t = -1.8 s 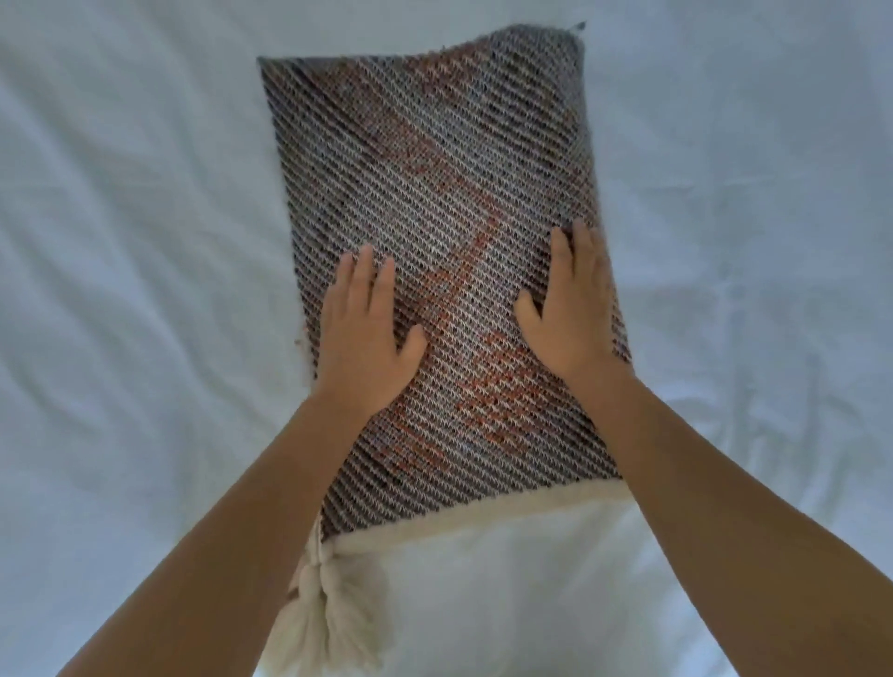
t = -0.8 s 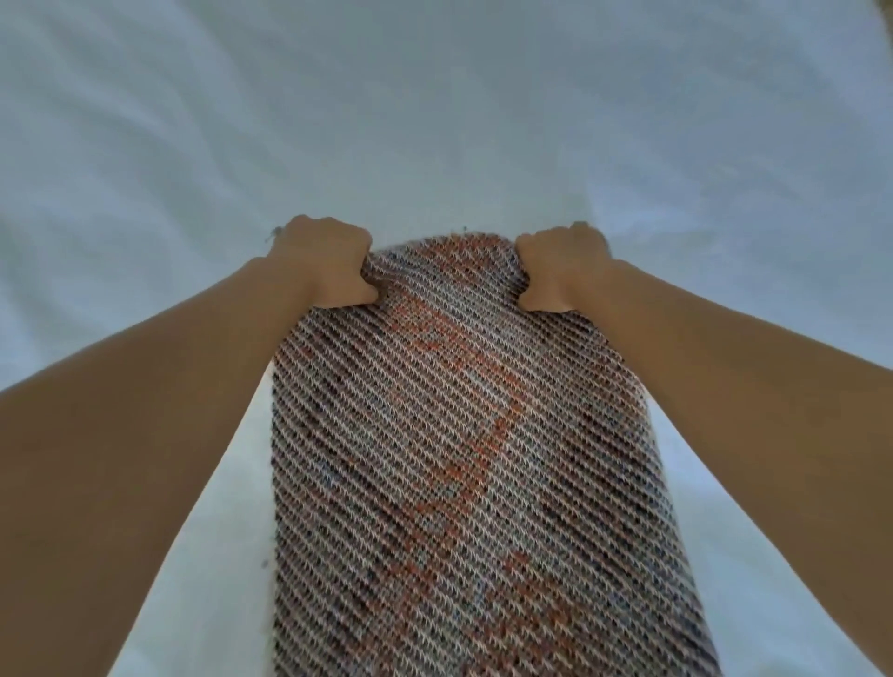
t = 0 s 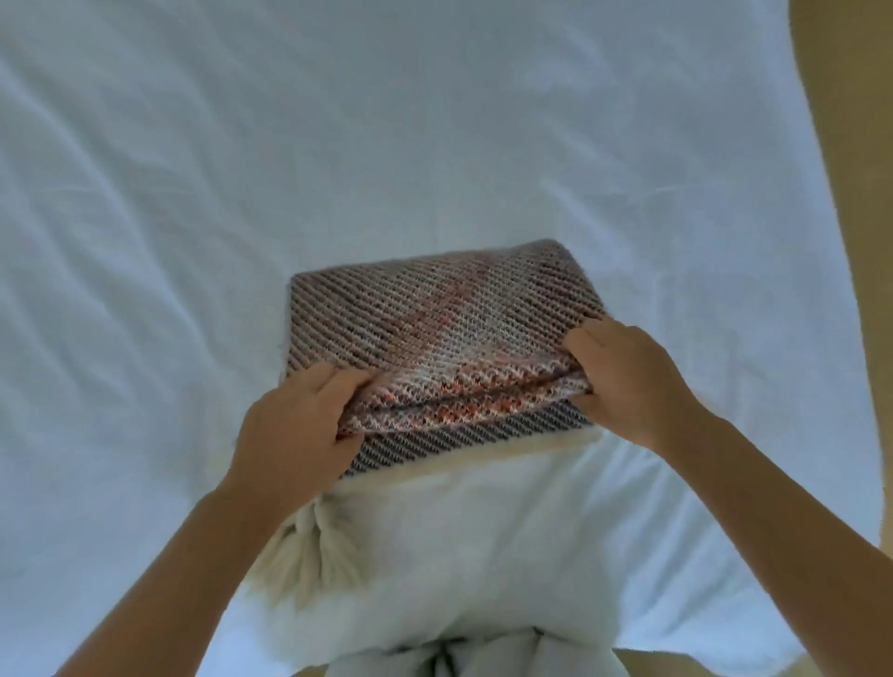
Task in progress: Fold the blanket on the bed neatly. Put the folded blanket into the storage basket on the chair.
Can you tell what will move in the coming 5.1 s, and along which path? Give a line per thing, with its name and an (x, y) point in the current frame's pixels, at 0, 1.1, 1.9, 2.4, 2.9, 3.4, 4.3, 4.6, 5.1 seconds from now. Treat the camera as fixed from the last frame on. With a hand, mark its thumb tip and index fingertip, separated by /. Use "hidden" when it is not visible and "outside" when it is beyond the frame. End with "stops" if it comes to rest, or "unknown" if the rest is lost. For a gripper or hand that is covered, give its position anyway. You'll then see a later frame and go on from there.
gray and orange knitted blanket: (446, 349) (453, 361) (443, 359) (452, 361) (449, 365) (448, 368) outside outside outside
left hand: (353, 454)/(366, 390) (529, 371)/(464, 306) (493, 344)/(470, 286) (424, 308)/(373, 272) (386, 381)/(298, 367) (365, 388)/(336, 400) outside outside outside
right hand: (583, 410)/(583, 366) (524, 237)/(503, 275) (523, 300)/(534, 247) (483, 325)/(508, 280) (498, 335)/(554, 294) (529, 364)/(565, 365) outside outside outside

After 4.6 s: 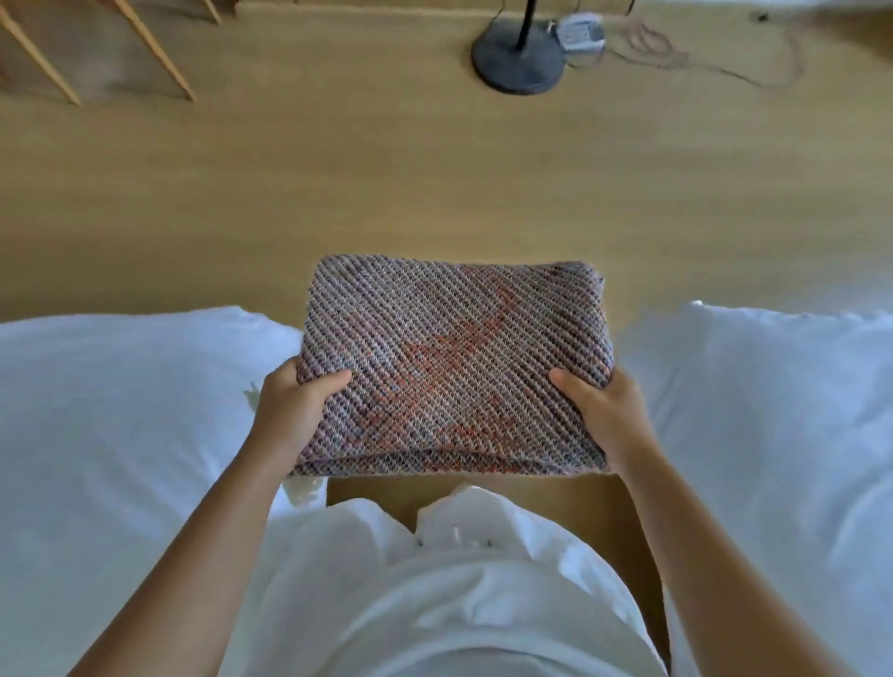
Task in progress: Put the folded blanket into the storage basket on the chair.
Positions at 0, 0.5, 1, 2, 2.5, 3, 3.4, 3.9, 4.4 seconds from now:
gray and orange knitted blanket: (456, 366) (665, 145) (815, 102) outside outside outside outside outside outside
left hand: (352, 371)/(346, 357) (578, 116)/(583, 108) (767, 63)/(756, 64) outside outside outside outside outside outside
right hand: (550, 369)/(561, 362) (738, 187)/(747, 190) (856, 150)/(864, 155) outside outside outside outside outside outside

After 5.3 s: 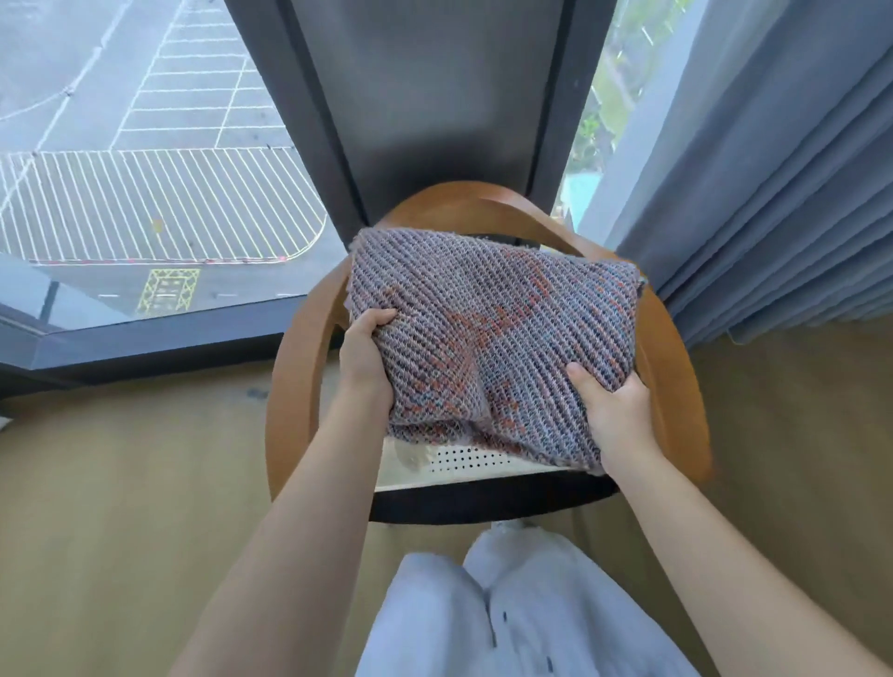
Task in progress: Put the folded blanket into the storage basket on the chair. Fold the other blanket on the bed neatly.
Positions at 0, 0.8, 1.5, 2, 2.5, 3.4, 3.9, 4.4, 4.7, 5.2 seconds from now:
gray and orange knitted blanket: (495, 346) (469, 402) (466, 408) (465, 404) (465, 404) hidden hidden hidden hidden hidden
left hand: (398, 318)/(402, 307) (400, 422)/(389, 413) (454, 462)/(417, 396) (457, 455)/(437, 432) outside outside unknown
right hand: (568, 365)/(589, 354) (533, 413)/(555, 415) (482, 452)/(518, 386) (494, 450)/(509, 441) outside unknown

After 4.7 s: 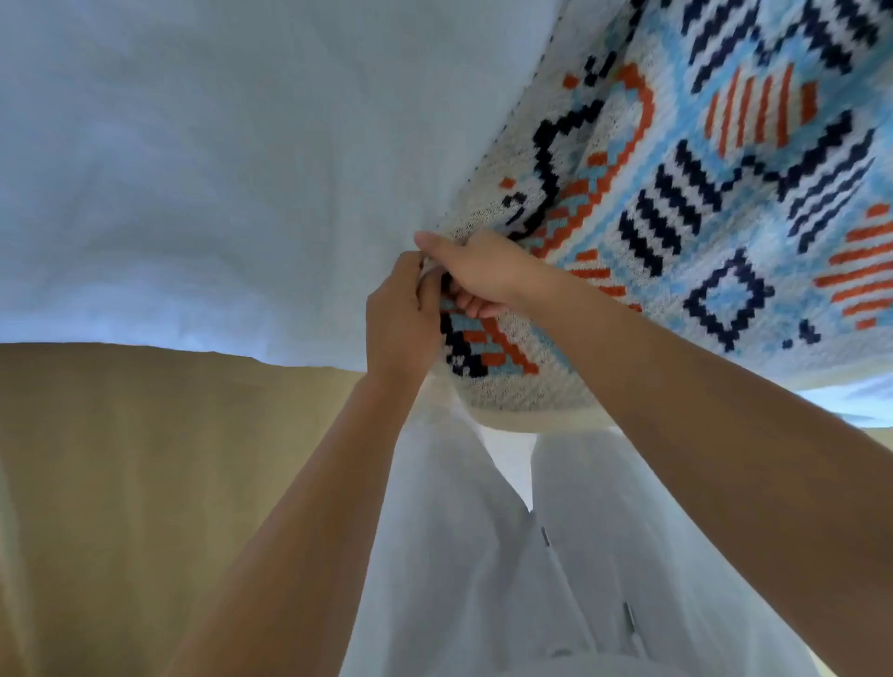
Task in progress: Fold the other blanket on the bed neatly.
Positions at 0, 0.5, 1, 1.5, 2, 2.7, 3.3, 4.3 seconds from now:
geometric patterned blanket with tassels: (698, 188) (671, 147) (708, 174) (628, 140) (736, 152) (715, 126) (837, 46) (682, 20)
left hand: (426, 266)/(435, 276) (344, 259)/(322, 287) (444, 320)/(455, 275) (829, 367)/(830, 323) outside outside outside outside
right hand: (420, 238)/(445, 287) (352, 205)/(376, 199) (535, 322)/(544, 285) outside outside outside outside outside

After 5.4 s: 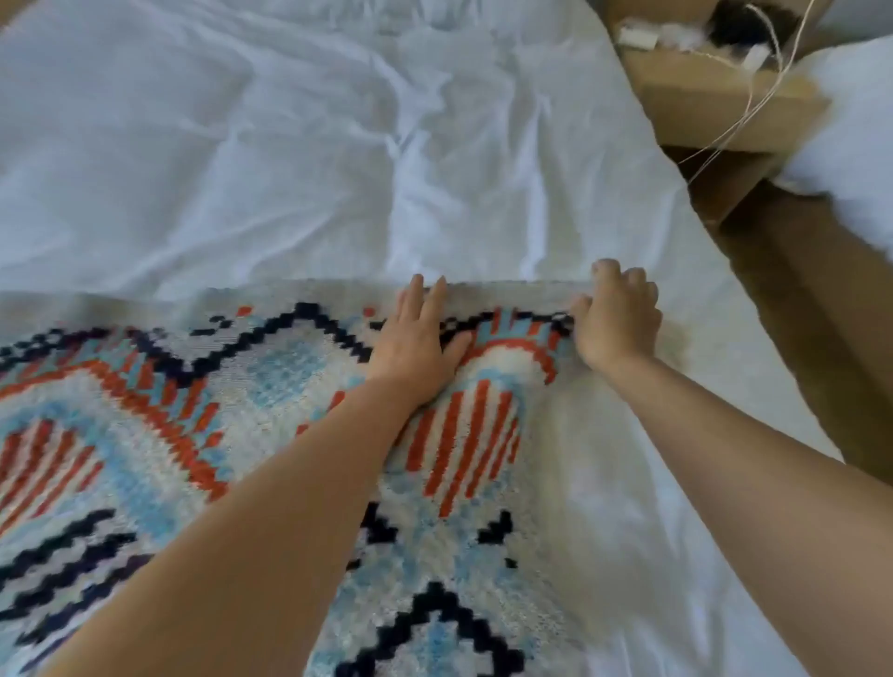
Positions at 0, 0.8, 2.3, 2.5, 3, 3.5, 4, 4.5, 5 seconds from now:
geometric patterned blanket with tassels: (237, 447) (258, 529) outside hidden outside outside outside hidden hidden
left hand: (467, 328)/(441, 278) (460, 469)/(457, 426) outside outside outside unknown
right hand: (583, 293)/(599, 268) (559, 592)/(553, 547) outside outside unknown

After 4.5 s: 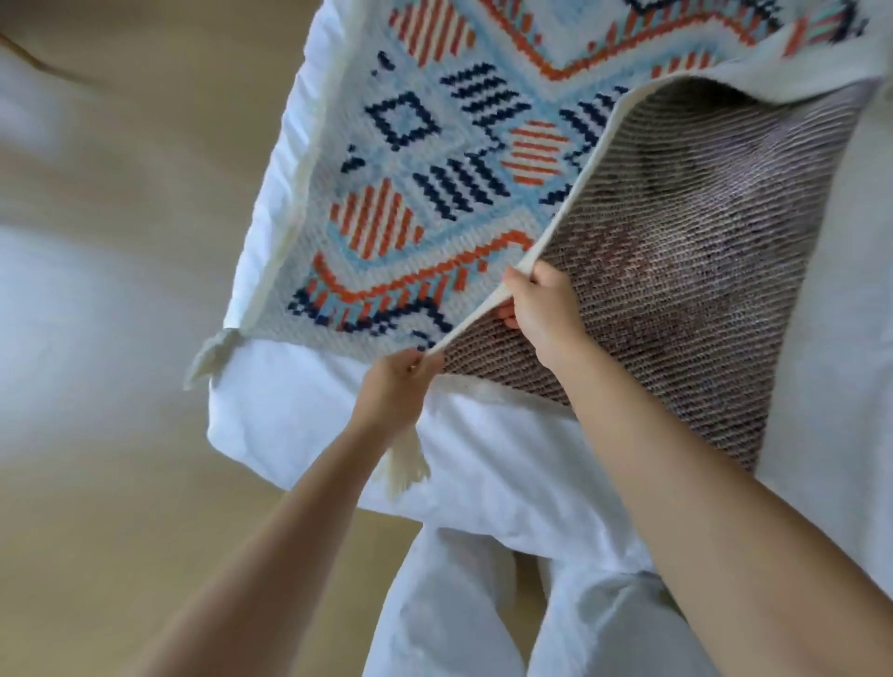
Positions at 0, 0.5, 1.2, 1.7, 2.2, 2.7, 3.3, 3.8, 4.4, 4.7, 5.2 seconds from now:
geometric patterned blanket with tassels: (586, 195) (448, 223) (397, 234) (395, 239) (457, 218) (457, 196) (501, 128) (493, 89) (494, 29) outside outside
left hand: (436, 354)/(422, 386) (231, 321)/(226, 339) (222, 360)/(212, 374) (235, 280)/(261, 278) (380, 165)/(400, 175) (317, 135)/(328, 140) (478, 71)/(486, 85) outside outside outside outside
right hand: (505, 268)/(504, 293) (268, 244)/(288, 271) (274, 301)/(287, 315) (273, 264)/(274, 289) (370, 191)/(384, 195) (325, 185)/(328, 195) (439, 62)/(455, 86) (368, 30)/(375, 44) outside outside outside

